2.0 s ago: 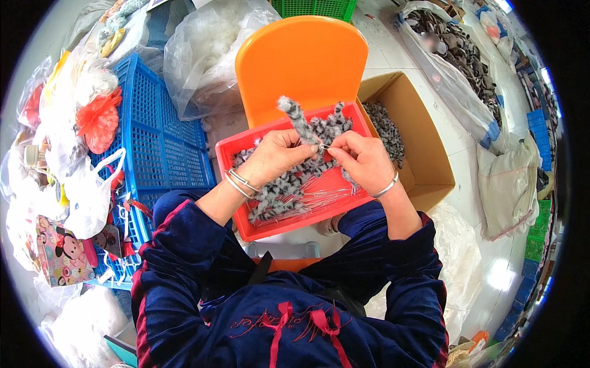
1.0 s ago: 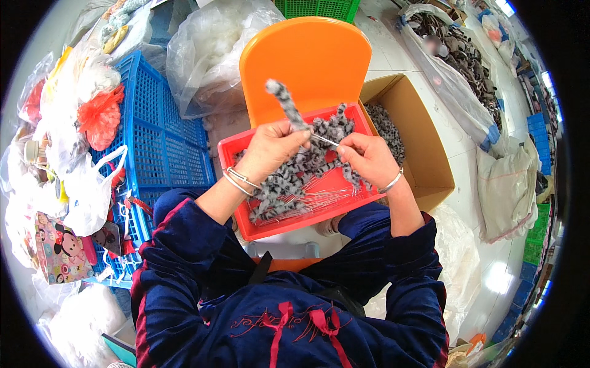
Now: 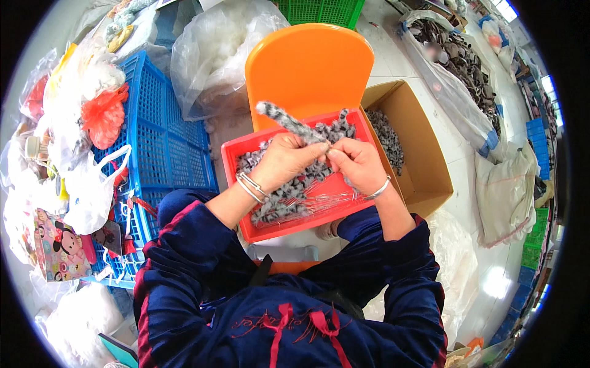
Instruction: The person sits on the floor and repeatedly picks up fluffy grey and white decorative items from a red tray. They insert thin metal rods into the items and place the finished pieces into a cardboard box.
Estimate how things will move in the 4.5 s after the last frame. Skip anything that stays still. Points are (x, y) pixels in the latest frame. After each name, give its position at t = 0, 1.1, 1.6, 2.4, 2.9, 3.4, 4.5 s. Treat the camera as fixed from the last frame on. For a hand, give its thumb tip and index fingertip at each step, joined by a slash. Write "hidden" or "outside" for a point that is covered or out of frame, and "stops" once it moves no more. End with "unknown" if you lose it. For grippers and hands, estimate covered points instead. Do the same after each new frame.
fluffy grey and white striped tail: (293, 124) (294, 132) (293, 140) (297, 132) (303, 135) (389, 124) hidden
thin metal rod: hidden hidden hidden hidden hidden (304, 145) (325, 143)
left hand: (322, 144)/(319, 154) (323, 149)/(320, 148) (326, 147)/(323, 147) (323, 135)/(335, 137) (333, 138)/(342, 139) (304, 128)/(320, 136) (312, 172)/(312, 173)
right hand: (331, 153)/(332, 162) (332, 156)/(333, 164) (338, 141)/(333, 155) (342, 142)/(323, 137) (339, 139)/(326, 140) (423, 118)/(421, 134) (324, 160)/(321, 156)

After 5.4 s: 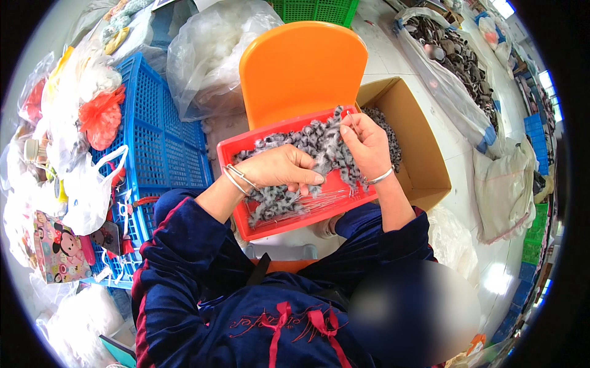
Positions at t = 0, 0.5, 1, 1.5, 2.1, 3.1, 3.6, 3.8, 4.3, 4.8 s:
fluffy grey and white striped tail: (327, 156) (293, 116) (286, 129) (275, 135) (275, 135) (271, 133) (276, 137) (280, 140) (270, 126) (278, 130)
thin metal rod: (350, 121) (345, 123) (339, 125) (334, 127) (323, 143) (319, 142) (316, 151) (316, 151) (323, 143) (320, 145)
left hand: (321, 179)/(314, 186) (312, 142)/(315, 141) (310, 145)/(312, 140) (309, 142)/(309, 138) (307, 144)/(307, 138) (303, 145)/(303, 140) (307, 152)/(305, 151) (312, 154)/(312, 153) (305, 138)/(304, 139) (311, 142)/(310, 142)
right hand: (342, 128)/(342, 128) (321, 144)/(316, 140) (323, 144)/(321, 137) (341, 138)/(341, 141) (338, 149)/(340, 148) (335, 150)/(338, 149) (332, 156)/(335, 157) (321, 158)/(324, 158) (337, 150)/(338, 154) (329, 150)/(325, 152)

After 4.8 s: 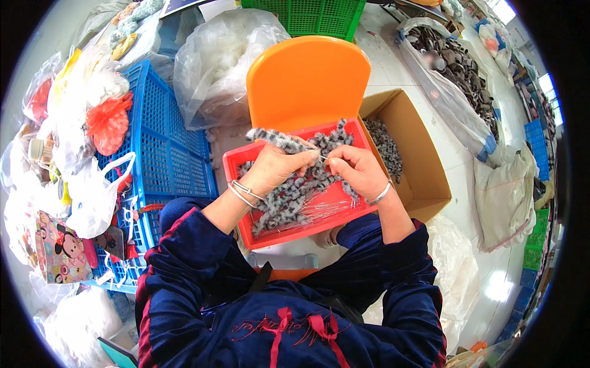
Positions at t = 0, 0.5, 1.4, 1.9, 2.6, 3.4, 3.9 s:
fluffy grey and white striped tail: (283, 142) (288, 143) (290, 143) (295, 143) hidden hidden hidden
left hand: (315, 154)/(314, 154) (321, 156)/(322, 157) (314, 139)/(327, 143) (321, 143)/(331, 145) (304, 188)/(302, 183) (289, 201)/(286, 196) (294, 196)/(291, 191)
right hand: (332, 162)/(328, 164) (327, 162)/(329, 166) (335, 144)/(318, 156) (331, 150)/(323, 161) (343, 176)/(346, 174) (347, 188)/(348, 188) (334, 189)/(335, 189)

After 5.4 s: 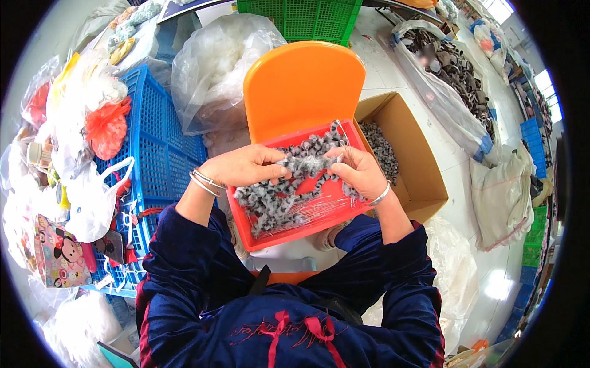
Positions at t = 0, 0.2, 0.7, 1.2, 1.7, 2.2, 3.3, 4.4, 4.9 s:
fluffy grey and white striped tail: (307, 165) (307, 160) (304, 139) (286, 141) (286, 145) (268, 138) (276, 142) (271, 148) (281, 152)
thin metal rod: (343, 136) (350, 132) (353, 127) (338, 131) (324, 133) (317, 149) (316, 162) (320, 160) (320, 169)
left hand: (287, 172)/(287, 179) (286, 161)/(284, 174) (288, 135)/(292, 143) (308, 152)/(305, 155) (311, 156)/(311, 154) (297, 145)/(302, 141) (301, 157)/(304, 153) (303, 159)/(305, 153) (310, 167)/(311, 166)
right hand: (335, 160)/(328, 159) (332, 160)/(332, 159) (330, 157)/(327, 155) (320, 163)/(315, 157) (329, 149)/(324, 159) (324, 160)/(317, 166) (313, 174)/(310, 181) (329, 167)/(333, 169) (320, 172)/(323, 171)

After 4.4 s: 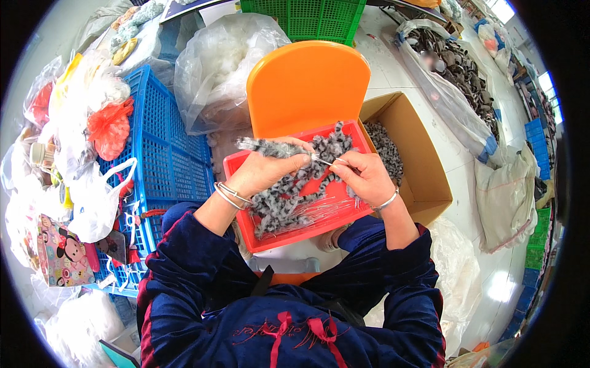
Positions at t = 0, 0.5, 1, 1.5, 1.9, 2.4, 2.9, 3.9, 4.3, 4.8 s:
fluffy grey and white striped tail: (276, 149) (285, 154) (271, 139) (268, 135) (282, 138) (291, 134) (290, 142) (292, 148) (295, 141) (295, 143)
left hand: (308, 160)/(310, 154) (314, 169)/(316, 167) (303, 147)/(302, 152) (305, 147)/(306, 151) (316, 149)/(315, 154) (314, 150)/(313, 155) (319, 155)/(315, 156) (320, 153)/(317, 168) (323, 149)/(321, 159) (315, 143)/(317, 152)
right hand: (334, 169)/(338, 171) (325, 174)/(328, 173) (343, 162)/(344, 169) (339, 160)/(340, 165) (332, 160)/(330, 165) (333, 160)/(332, 163) (328, 161)/(332, 167) (330, 151)/(329, 171) stops

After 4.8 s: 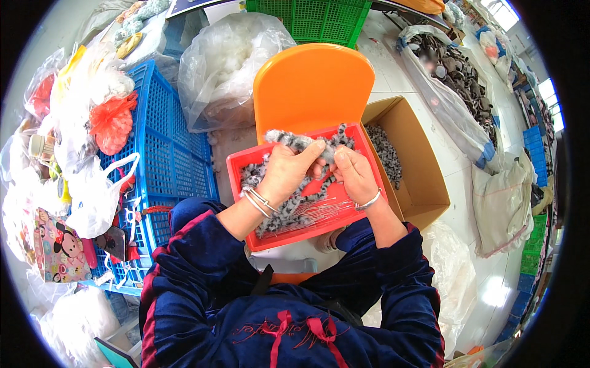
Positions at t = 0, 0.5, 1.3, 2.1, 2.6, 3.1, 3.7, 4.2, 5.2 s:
fluffy grey and white striped tail: hidden hidden hidden (324, 174) (325, 170) (311, 134) (289, 147) (288, 149) (295, 170)
thin metal rod: hidden hidden hidden hidden hidden (355, 150) (336, 152) (329, 157) (326, 172)
left hand: (320, 144)/(321, 153) (324, 148)/(329, 158) (303, 202)/(300, 197) (315, 189)/(310, 187) (310, 182)/(299, 187) (324, 160)/(328, 146) (318, 159)/(321, 157) (317, 160)/(319, 155) (319, 177)/(320, 170)
right hand: (337, 153)/(334, 170) (340, 150)/(335, 168) (333, 169)/(338, 169) (327, 180)/(322, 172) (339, 161)/(338, 164) (332, 151)/(330, 162) (333, 154)/(328, 165) (337, 163)/(339, 165) (331, 174)/(332, 183)

